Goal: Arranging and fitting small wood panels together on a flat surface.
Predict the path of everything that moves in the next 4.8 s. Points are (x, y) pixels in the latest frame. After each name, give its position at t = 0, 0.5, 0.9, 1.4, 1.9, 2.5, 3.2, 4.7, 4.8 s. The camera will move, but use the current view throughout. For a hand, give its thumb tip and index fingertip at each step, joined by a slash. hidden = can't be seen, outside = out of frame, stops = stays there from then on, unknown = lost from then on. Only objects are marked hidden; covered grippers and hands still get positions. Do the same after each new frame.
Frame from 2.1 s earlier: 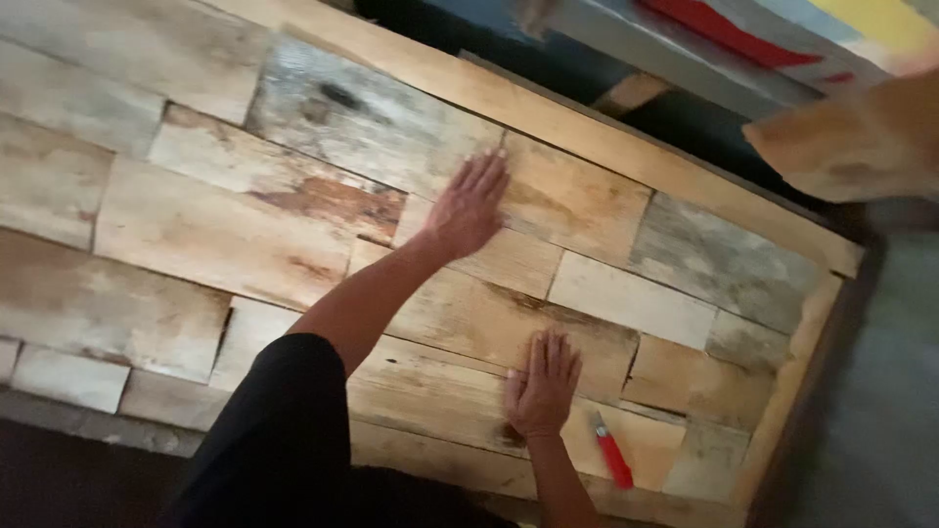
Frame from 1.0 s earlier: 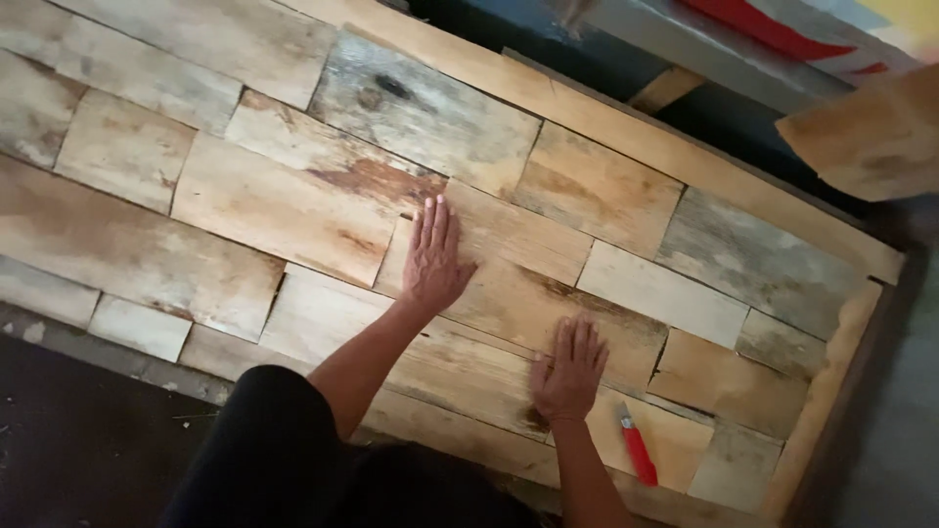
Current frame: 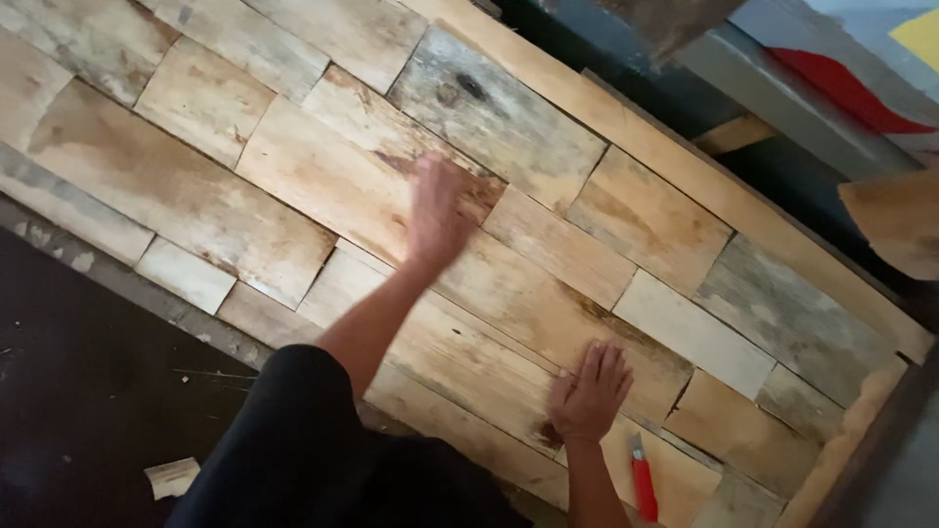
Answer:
red utility knife: (643, 481) (643, 481) (643, 481) (654, 464) (632, 449) (408, 252) (425, 216) (446, 219) (446, 219)
left hand: (473, 215)/(454, 170) (397, 143)/(338, 93) (418, 213)/(370, 162) (334, 372)/(283, 341) (254, 237)/(211, 194) (254, 172)/(241, 125) (292, 137)/(286, 88) stops
right hand: (565, 372)/(598, 342) (573, 372)/(603, 343) (574, 373)/(606, 348) (641, 446)/(659, 450) (626, 434)/(638, 437) (413, 247)/(433, 248) (443, 226)/(462, 214) (460, 223)/(476, 214) (462, 223)/(478, 215)

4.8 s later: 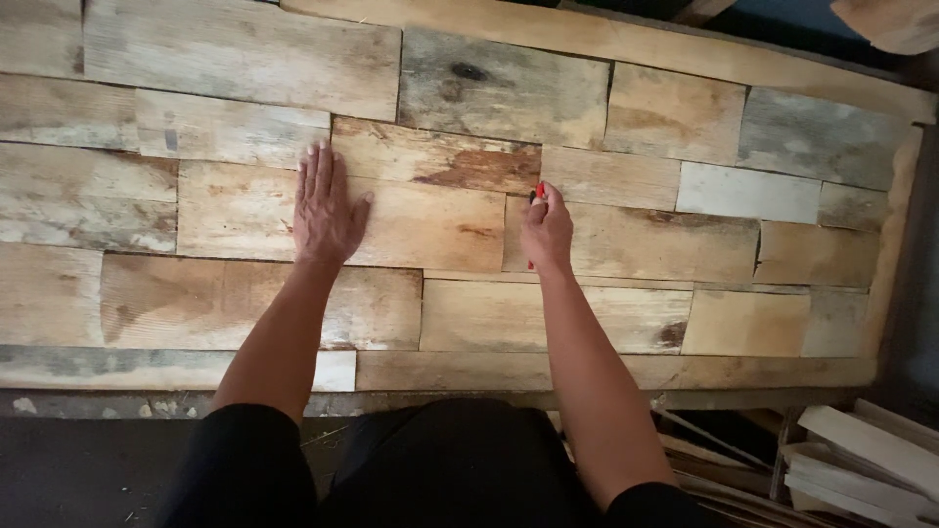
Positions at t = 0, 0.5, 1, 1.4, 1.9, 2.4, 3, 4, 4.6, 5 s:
red utility knife: (538, 202) (539, 203) (538, 199) (541, 189) (543, 225) (533, 266) (534, 276) (537, 287) stops
left hand: (369, 194)/(335, 152) (370, 193)/(335, 152) (372, 193)/(334, 151) (371, 194)/(334, 153) (362, 202)/(315, 154) (324, 199)/(263, 155) (348, 190)/(276, 156) (382, 149)/(356, 83) (380, 54)/outside (349, 13)/outside
right hand: (539, 197)/(544, 183) (540, 196)/(538, 182) (532, 198)/(546, 183) (532, 196)/(549, 168) (526, 222)/(546, 203) (518, 264)/(538, 245) (519, 279)/(537, 258) (519, 289)/(538, 271) stops

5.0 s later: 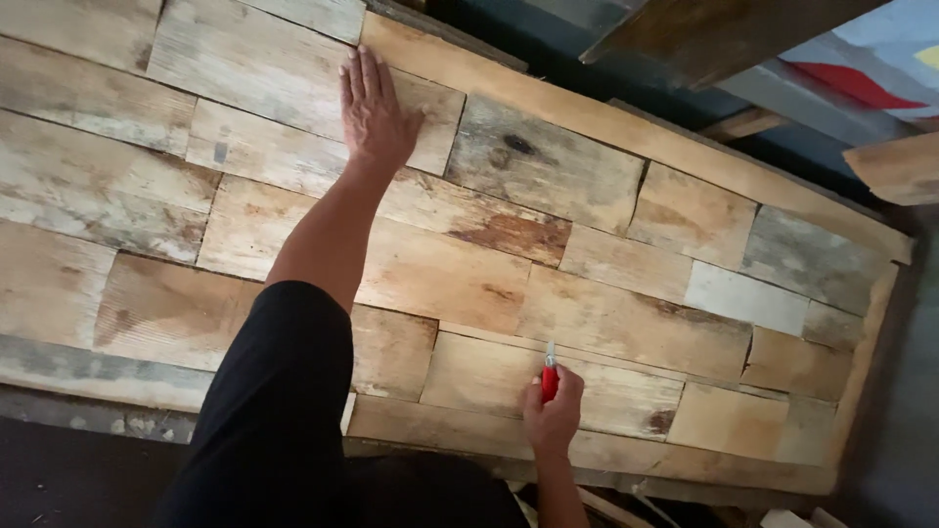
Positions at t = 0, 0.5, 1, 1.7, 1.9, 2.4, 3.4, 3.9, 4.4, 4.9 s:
red utility knife: (549, 383) (550, 382) (548, 380) (589, 389) (587, 391) (606, 378) stops
left hand: (426, 109)/(376, 54) (425, 111)/(381, 60) (522, 209)/(528, 153) (558, 338)/(557, 300) (564, 352)/(559, 319) (585, 340)/(577, 309) (664, 181)/(660, 132) stops
right hand: (537, 379)/(557, 366) (538, 379)/(558, 365) (539, 380)/(560, 364) (601, 406)/(612, 389) (600, 412)/(609, 392) (664, 328)/(679, 309) (722, 186)/(761, 157) (722, 187)/(762, 159) (794, 191)/(830, 188) (788, 193)/(823, 192)

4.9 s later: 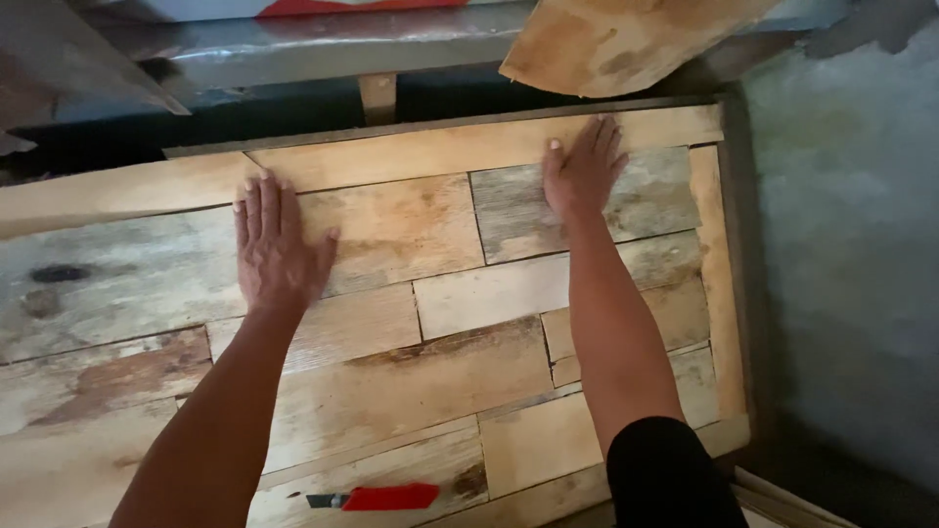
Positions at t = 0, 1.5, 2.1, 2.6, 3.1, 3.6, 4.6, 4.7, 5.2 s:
left hand: (333, 230)/(281, 177) (333, 230)/(278, 181) (330, 228)/(280, 180) (391, 324)/(369, 279) (493, 443)/(460, 399) (524, 460)/(525, 405) (499, 420)/(457, 369) (446, 397)/(390, 383) (468, 402)/(411, 383)
right hand: (552, 142)/(603, 116) (476, 193)/(535, 142) (420, 453)/(438, 402) (518, 427)/(547, 389) (543, 407)/(548, 360) (592, 429)/(626, 394) stops

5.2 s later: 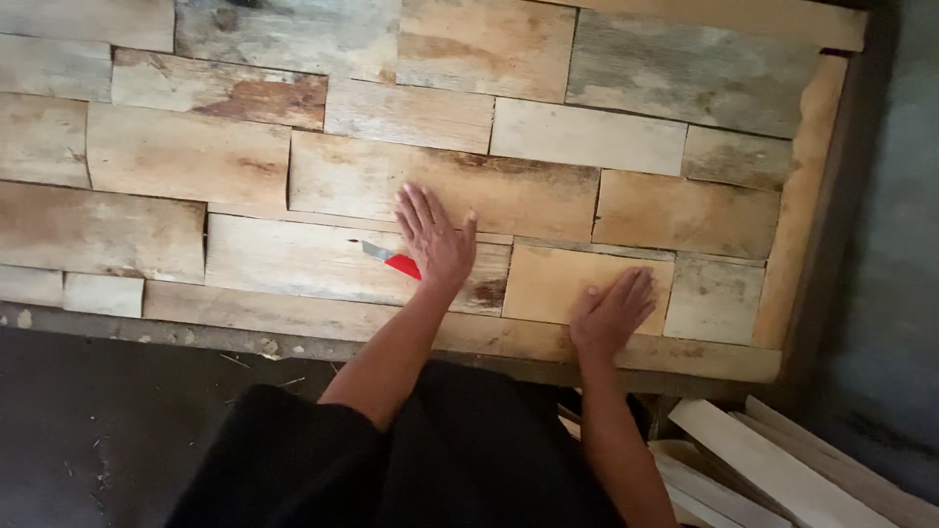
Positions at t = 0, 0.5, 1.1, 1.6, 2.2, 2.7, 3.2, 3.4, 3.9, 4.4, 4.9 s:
left hand: (487, 221)/(441, 184) (534, 230)/(506, 173) (543, 303)/(568, 248) (535, 334)/(545, 276) (528, 312)/(526, 264) (555, 307)/(552, 253) (554, 305)/(553, 255) (554, 304)/(555, 255) (555, 306)/(564, 261) (605, 324)/(635, 302) (615, 350)/(644, 313)
right hand: (591, 286)/(638, 267) (592, 285)/(639, 268) (599, 286)/(641, 268) (598, 287)/(643, 269) (628, 272)/(669, 247) (628, 270)/(664, 246) (605, 290)/(628, 276) (614, 289)/(660, 261) (565, 343)/(590, 303) (699, 329)/(743, 326) (678, 340)/(720, 334)

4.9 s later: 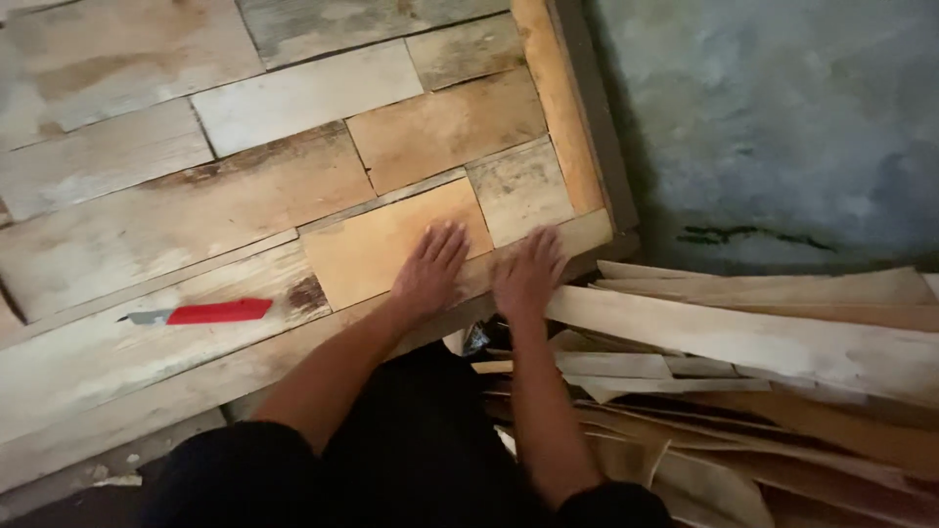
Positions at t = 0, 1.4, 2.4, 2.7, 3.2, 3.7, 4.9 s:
left hand: (458, 288)/(465, 242) (294, 403)/(269, 364) (283, 408)/(254, 367) (281, 409)/(254, 368) (280, 413)/(253, 371) (274, 407)/(245, 366) (230, 389)/(186, 366)
right hand: (508, 252)/(541, 230) (386, 278)/(408, 234) (398, 304)/(423, 269) (353, 365)/(347, 334) (414, 306)/(416, 286) (324, 396)/(309, 352) (332, 298)/(318, 257)

